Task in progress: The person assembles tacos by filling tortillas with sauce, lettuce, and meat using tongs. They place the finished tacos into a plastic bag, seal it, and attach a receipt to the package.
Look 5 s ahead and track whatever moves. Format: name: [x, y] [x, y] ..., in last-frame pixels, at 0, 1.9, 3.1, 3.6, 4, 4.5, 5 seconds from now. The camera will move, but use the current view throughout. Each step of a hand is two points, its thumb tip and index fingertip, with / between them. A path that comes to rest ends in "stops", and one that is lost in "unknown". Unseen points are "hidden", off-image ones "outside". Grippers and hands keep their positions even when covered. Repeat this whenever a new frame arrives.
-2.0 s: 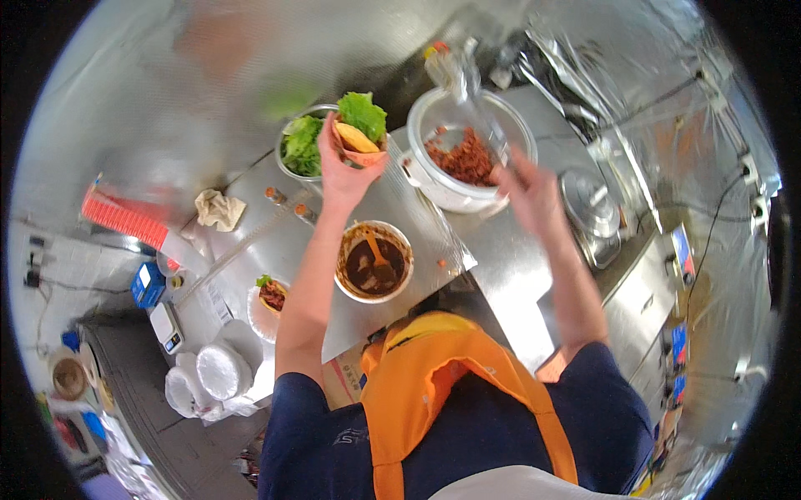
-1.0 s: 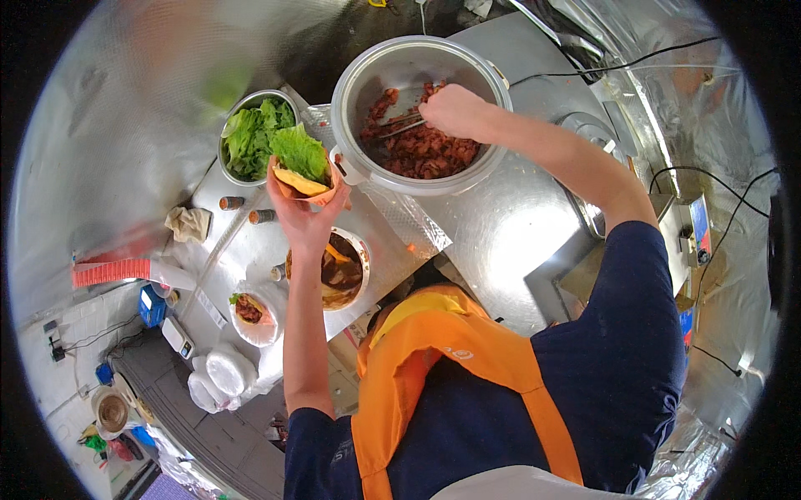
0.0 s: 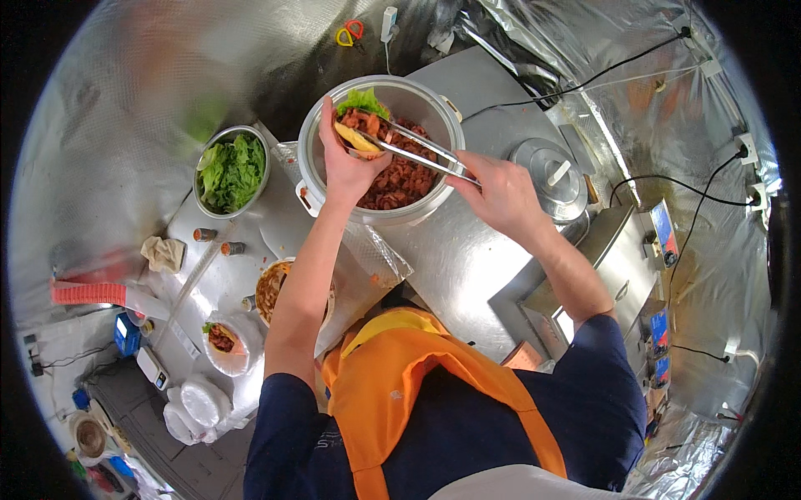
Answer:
taco with lettuce in orange paper sleeve: [359, 127] [352, 132] [308, 187] [164, 374] [145, 404] [138, 389] [155, 352]
metal tongs: [417, 149] [401, 148] [346, 202] [199, 371] [151, 405] [143, 395] [157, 369]
left hand: [390, 151]/[325, 102] [388, 151]/[325, 107] [348, 196]/[286, 160] [190, 366]/[145, 351] [160, 397]/[132, 389] [150, 385]/[127, 379] [166, 360]/[147, 338]
right hand: [455, 181]/[460, 153] [443, 182]/[447, 163] [430, 225]/[402, 194] [238, 394]/[226, 369] [170, 405]/[146, 402] [165, 399]/[146, 391] [171, 382]/[167, 373]

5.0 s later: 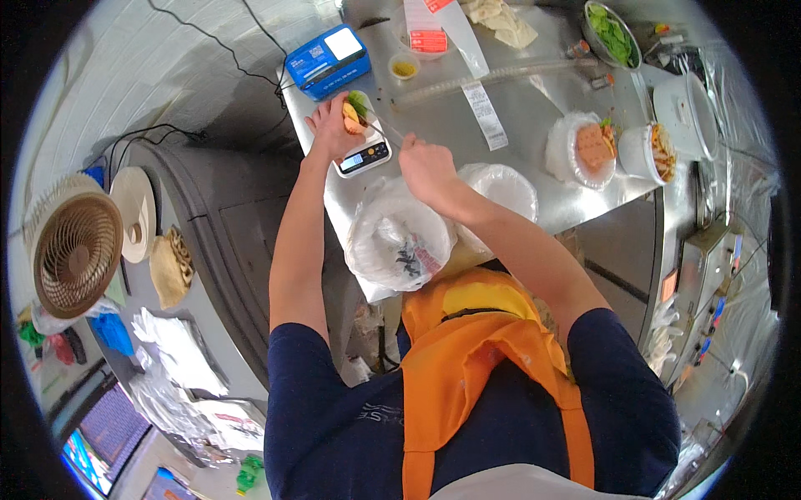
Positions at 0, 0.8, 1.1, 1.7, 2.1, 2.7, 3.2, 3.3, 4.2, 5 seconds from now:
taco with lettuce in orange paper sleeve: [354, 116] [341, 125] [341, 125] [352, 117] [352, 116] [462, 105] [656, 157] [672, 167] [705, 150] [718, 133]
metal tongs: [389, 132] [414, 125] [424, 135] [419, 133] [412, 133] [542, 159] [696, 200] [708, 208] [728, 174] [737, 154]
left hand: [360, 140]/[346, 93] [334, 136]/[291, 98] [338, 128]/[299, 90] [368, 145]/[333, 82] [361, 137]/[331, 82] [488, 134]/[409, 60] [647, 173]/[647, 106] [662, 180]/[667, 121] [695, 161]/[705, 111] [711, 145]/[715, 98]
right hand: [415, 161]/[413, 144] [428, 163]/[438, 162] [441, 173]/[442, 171] [436, 163]/[446, 168] [431, 166]/[440, 172] [564, 217]/[568, 190] [684, 231]/[686, 221] [697, 234]/[699, 224] [726, 202]/[725, 191] [734, 179]/[730, 167]

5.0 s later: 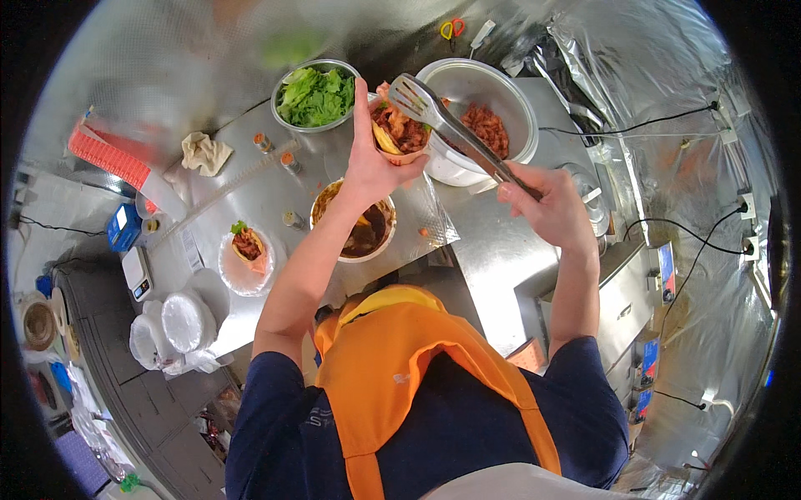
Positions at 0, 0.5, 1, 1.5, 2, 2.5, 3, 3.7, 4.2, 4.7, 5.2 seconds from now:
taco with lettuce in orange paper sleeve: [399, 131] [394, 131] [422, 116] [440, 125] [430, 113] [411, 124] [296, 185] [249, 258] [240, 269] stops
metal tongs: [463, 135] [455, 135] [470, 123] [484, 136] [548, 129] [489, 143] [507, 138] [473, 148] stops
small glass seasoning shaker with metal lid: [290, 219] [290, 219] [290, 219] [290, 219] [290, 219] [290, 219] [290, 219] [290, 219] [288, 219] [228, 239] [207, 279]
left hand: [424, 158]/[357, 80] [409, 153]/[358, 76] [444, 142]/[388, 63] [450, 145]/[412, 67] [449, 144]/[391, 64] [437, 153]/[374, 78] [331, 200]/[245, 151] [275, 267]/[225, 238] [267, 273]/[215, 251] [253, 306]/[222, 280] [233, 322]/[228, 307]
right hand: [501, 189]/[497, 169] [490, 187]/[488, 174] [506, 180]/[497, 172] [512, 191]/[516, 169] [558, 183]/[561, 176] [518, 200]/[513, 186] [513, 153]/[533, 150] [300, 278]/[303, 263] [289, 220]/[304, 205] [256, 236]/[237, 226] [236, 275]/[215, 262]

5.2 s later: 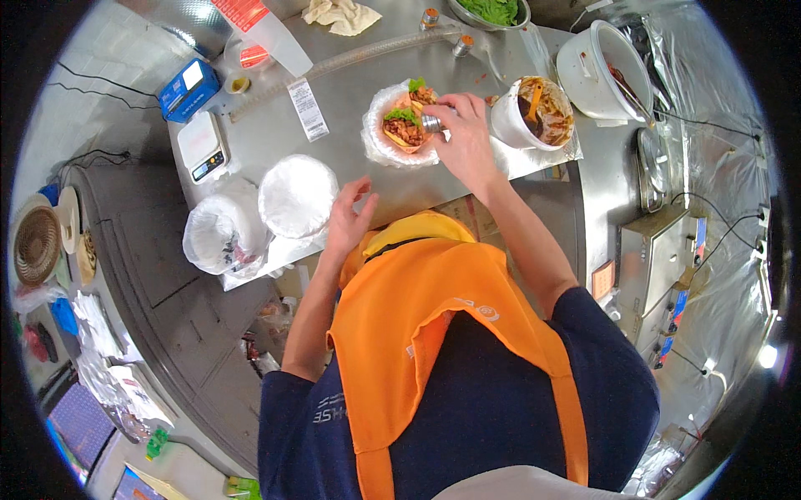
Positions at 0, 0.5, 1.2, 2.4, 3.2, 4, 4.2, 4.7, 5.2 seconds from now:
small glass seasoning shaker with metal lid: [433, 122] [444, 126] [453, 75] stops
left hand: [375, 201]/[368, 182] [371, 185]/[369, 172] [377, 102]/[371, 106] [361, 113]/[368, 119] [419, 115]/[406, 101] [375, 122]/[373, 95] [401, 135]/[404, 121] [425, 152]/[420, 136] [419, 158]/[423, 149]
right hand: [447, 131]/[434, 109] [451, 137]/[436, 118] [439, 83]/[454, 71] [453, 127]/[451, 121] [431, 107]/[428, 95] [433, 132]/[431, 131] [440, 114]/[436, 122] [419, 124]/[415, 119] [424, 136]/[426, 121]

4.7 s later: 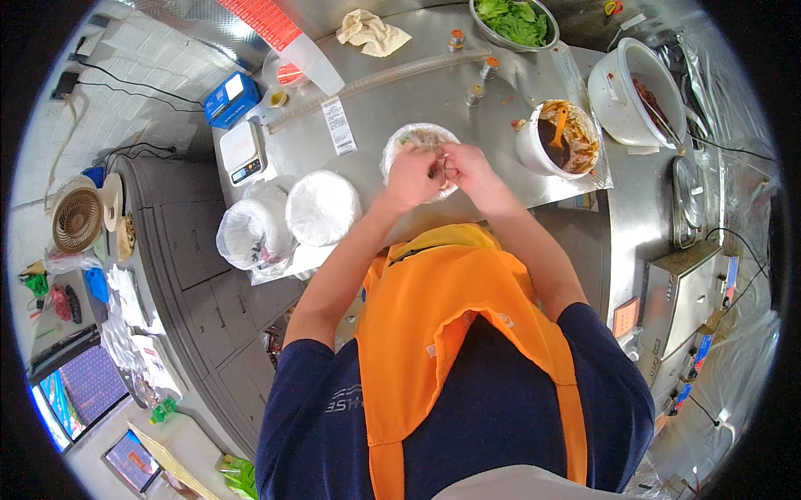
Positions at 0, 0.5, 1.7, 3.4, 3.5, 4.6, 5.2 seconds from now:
white paper receipt: [338, 126] [338, 126] [335, 120] [237, 63] [250, 59] [458, 134] [471, 147]
left hand: [443, 173]/[440, 157] [437, 178]/[441, 170] [345, 153]/[336, 144] [252, 76]/[248, 77] [274, 84]/[270, 81] [404, 148]/[397, 136] [407, 148]/[393, 142]
right hand: [442, 144]/[440, 139] [444, 157]/[446, 142] [462, 144]/[461, 139] [459, 197]/[454, 195] [445, 183]/[436, 181] [458, 153]/[469, 149] [466, 166]/[472, 160]

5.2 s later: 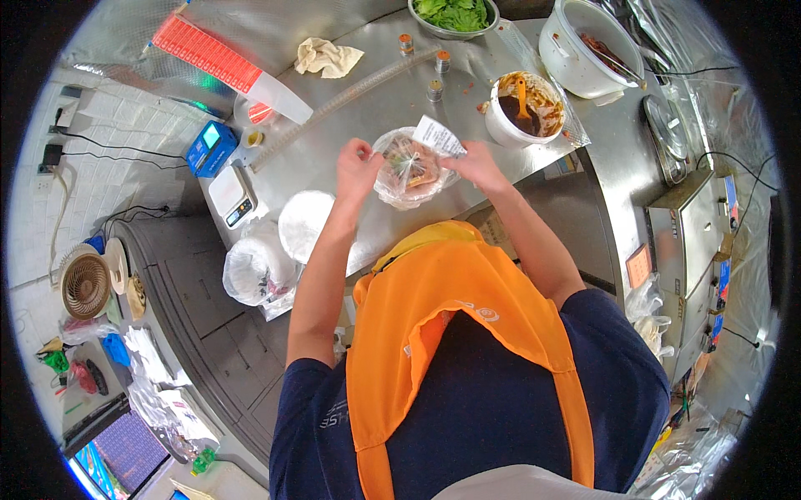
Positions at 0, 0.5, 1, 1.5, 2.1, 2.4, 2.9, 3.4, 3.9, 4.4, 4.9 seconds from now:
clear plastic bag: [409, 166] [402, 170] [412, 164] [404, 169] [413, 168] [411, 162] [358, 203] [247, 467] outside [213, 496] hidden
white paper receipt: [439, 137] [455, 106] [385, 151] [398, 144] [416, 135] [399, 151] [358, 193] [235, 448] hidden hidden hidden
left hand: [381, 157]/[367, 154] [363, 156]/[368, 166] [371, 158]/[376, 164] [369, 159]/[377, 162] [392, 159]/[399, 157] [411, 154]/[419, 150] [370, 225]/[378, 216] [223, 484]/[224, 475] outside [187, 496]/[185, 499] [438, 371]/[439, 358]
right hand: [441, 158]/[445, 151] [444, 104]/[430, 111] [384, 182]/[391, 176] [393, 179]/[396, 171] [431, 135]/[443, 116] [434, 161]/[421, 139] [378, 176]/[365, 153] [255, 429]/[238, 415] [265, 455]/[250, 445] [281, 429]/[270, 415] [434, 372]/[430, 359]

